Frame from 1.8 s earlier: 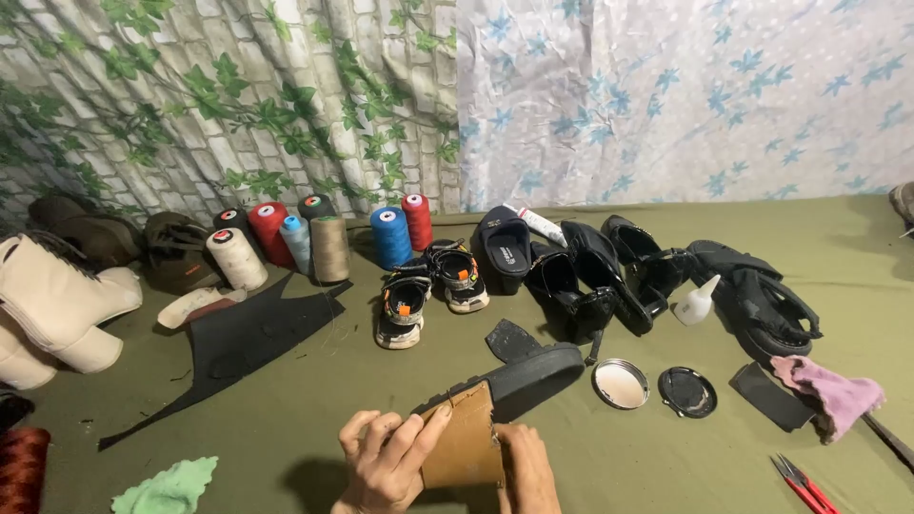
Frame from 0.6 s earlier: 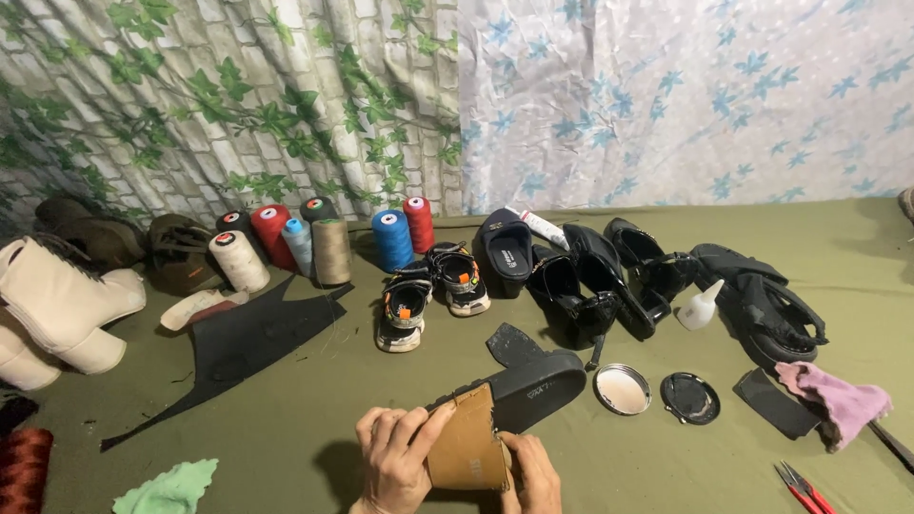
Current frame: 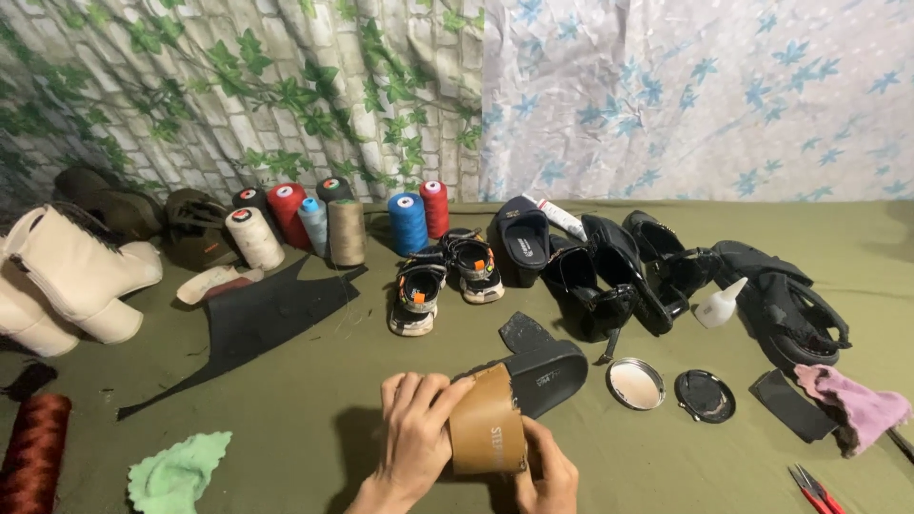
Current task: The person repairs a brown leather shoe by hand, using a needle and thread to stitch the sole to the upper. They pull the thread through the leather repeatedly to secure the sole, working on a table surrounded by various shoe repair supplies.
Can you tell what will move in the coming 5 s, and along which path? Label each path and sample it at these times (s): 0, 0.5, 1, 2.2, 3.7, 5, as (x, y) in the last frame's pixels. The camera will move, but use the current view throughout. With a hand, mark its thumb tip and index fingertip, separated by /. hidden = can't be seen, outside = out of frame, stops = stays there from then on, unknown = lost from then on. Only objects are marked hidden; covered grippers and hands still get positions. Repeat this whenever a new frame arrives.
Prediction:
black slide sandal with brown leather strap: (496, 408) (502, 422) (510, 431) (491, 446) (487, 433) (489, 421)
left hand: (453, 397)/(467, 383) (433, 425)/(463, 407) (446, 432)/(475, 409) (451, 413)/(464, 407) (455, 418)/(462, 398) (462, 419)/(467, 392)
right hand: (516, 459)/(513, 422) (525, 473)/(517, 434) (542, 486)/(523, 442) (506, 455)/(496, 416) (496, 457)/(489, 426) (468, 435)/(500, 444)

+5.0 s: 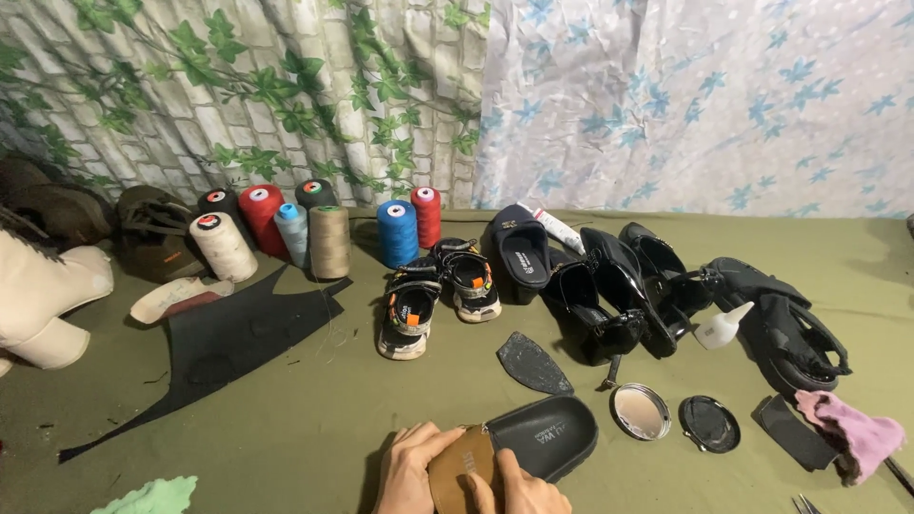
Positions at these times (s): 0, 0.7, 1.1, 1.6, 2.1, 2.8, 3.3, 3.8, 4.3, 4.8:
black slide sandal with brown leather strap: (490, 458) (488, 473) (503, 459) (516, 455) (511, 462) (515, 468) (520, 471) (523, 470) (520, 468) (515, 466)
left hand: (462, 459)/(466, 425) (443, 452)/(460, 431) (451, 504)/(473, 477) (490, 505)/(498, 487) (461, 503)/(491, 466) (471, 495)/(489, 487) (475, 507)/(495, 485) (479, 513)/(495, 491) (477, 496)/(491, 485) (456, 483)/(481, 475)
right hand: (466, 473)/(501, 481) (473, 477)/(505, 489) outside/(511, 467) outside/(510, 477) outside/(507, 480) outside/(513, 479) outside/(515, 476) outside/(514, 478) outside/(518, 474) outside/(521, 484)

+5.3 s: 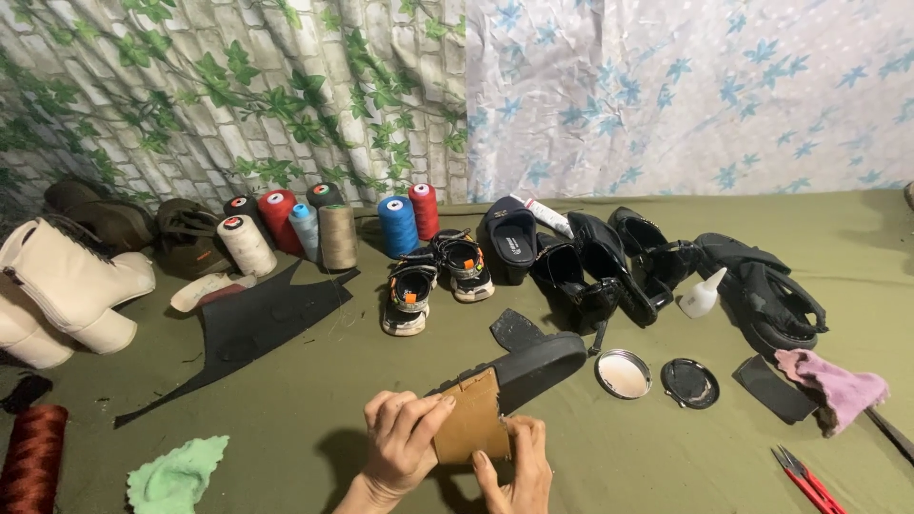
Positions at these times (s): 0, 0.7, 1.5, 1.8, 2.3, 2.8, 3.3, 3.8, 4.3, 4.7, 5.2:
black slide sandal with brown leather strap: (483, 403) (471, 403) (473, 444) (475, 439) (458, 427) (468, 428) (469, 426) (470, 427) (470, 418) (497, 375) (498, 385)
left hand: (427, 411)/(449, 401) (429, 394)/(435, 376) (421, 402)/(446, 399) (422, 402)/(444, 396) (418, 410)/(430, 390) (425, 413)/(435, 394) (425, 412)/(436, 395) (426, 412)/(436, 395) (424, 409)/(433, 390) (438, 390)/(469, 370) (440, 402)/(472, 385)
right hand: (478, 451)/(497, 428) (478, 456)/(485, 422) (477, 465)/(468, 429) (464, 472)/(466, 409) (435, 467)/(435, 431) (442, 473)/(441, 433) (445, 467)/(444, 433) (450, 468)/(446, 429) (451, 484)/(454, 426) (505, 441)/(520, 389) (500, 441)/(500, 407)

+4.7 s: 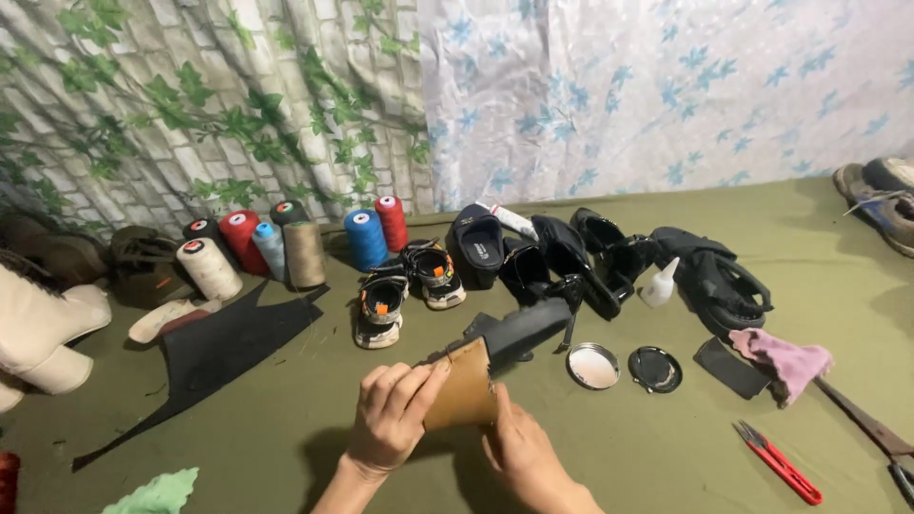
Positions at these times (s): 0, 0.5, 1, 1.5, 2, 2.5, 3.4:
black slide sandal with brown leather strap: (471, 371) (474, 381) (478, 385) (477, 388) (456, 392) stops
left hand: (412, 388)/(442, 366) (416, 400)/(447, 381) (430, 403)/(454, 384) (425, 407)/(454, 386) (397, 411)/(425, 389) (386, 418)/(423, 389) (404, 407)/(429, 384)
right hand: (484, 437)/(496, 385) (480, 439)/(478, 405) (487, 432)/(478, 424) (490, 437)/(484, 422) (489, 441)/(489, 434) stops

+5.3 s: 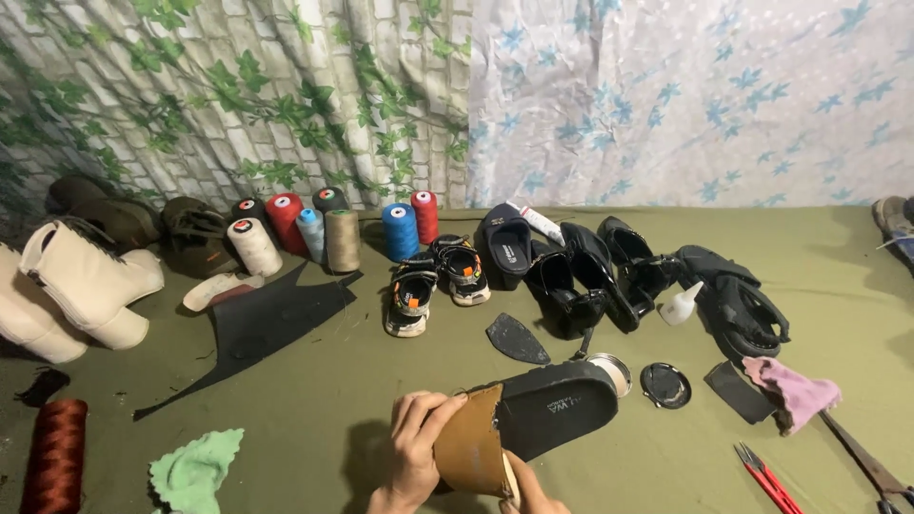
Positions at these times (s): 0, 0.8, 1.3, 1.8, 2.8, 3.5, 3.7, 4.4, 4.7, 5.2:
black slide sandal with brown leather strap: (500, 425) (481, 385) (482, 393) (501, 408) (502, 412) (497, 415) (491, 409) (474, 392) stops
wooden-handled stitching awl: hidden (503, 419) (504, 429) (511, 442) (509, 450) (511, 451) (509, 442) (449, 422) stops
left hand: (446, 415)/(459, 395) (431, 389)/(450, 369) (435, 395)/(451, 374) (445, 411)/(461, 386) (445, 411)/(459, 390) (441, 414)/(459, 393) (439, 411)/(458, 388) (425, 399)/(430, 378) (426, 400)/(432, 379) (432, 401)/(437, 385)

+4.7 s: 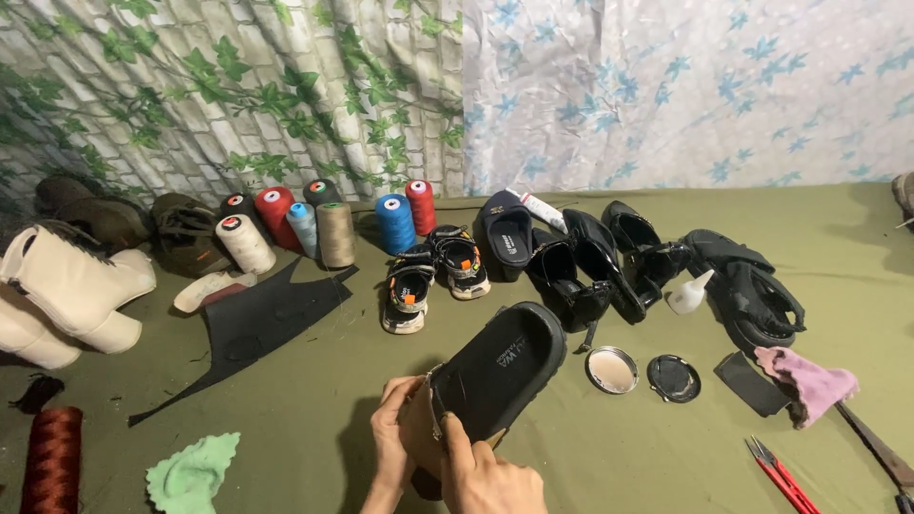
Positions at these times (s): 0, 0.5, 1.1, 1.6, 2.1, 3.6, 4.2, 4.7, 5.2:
black slide sandal with brown leather strap: (474, 394) (477, 398) (485, 407) stops
wooden-handled stitching awl: (446, 425) (447, 423) (453, 434) (461, 427) (457, 427) (506, 449) (507, 450) (508, 459) (511, 462)
left hand: (423, 403)/(428, 381) (429, 403)/(433, 386) (438, 407)/(439, 389) (438, 406)/(444, 385) (433, 406)/(440, 386) (438, 399)/(450, 382) (428, 421)/(450, 393) (428, 425)/(446, 395) (425, 416)/(443, 390)
right hand: (459, 454)/(456, 416) (466, 452)/(455, 416) (461, 458)/(452, 425) (472, 461)/(461, 421) (474, 457)/(461, 422) (501, 471)/(505, 414) (508, 467)/(506, 420) (501, 472)/(490, 431) (487, 466)/(479, 426)

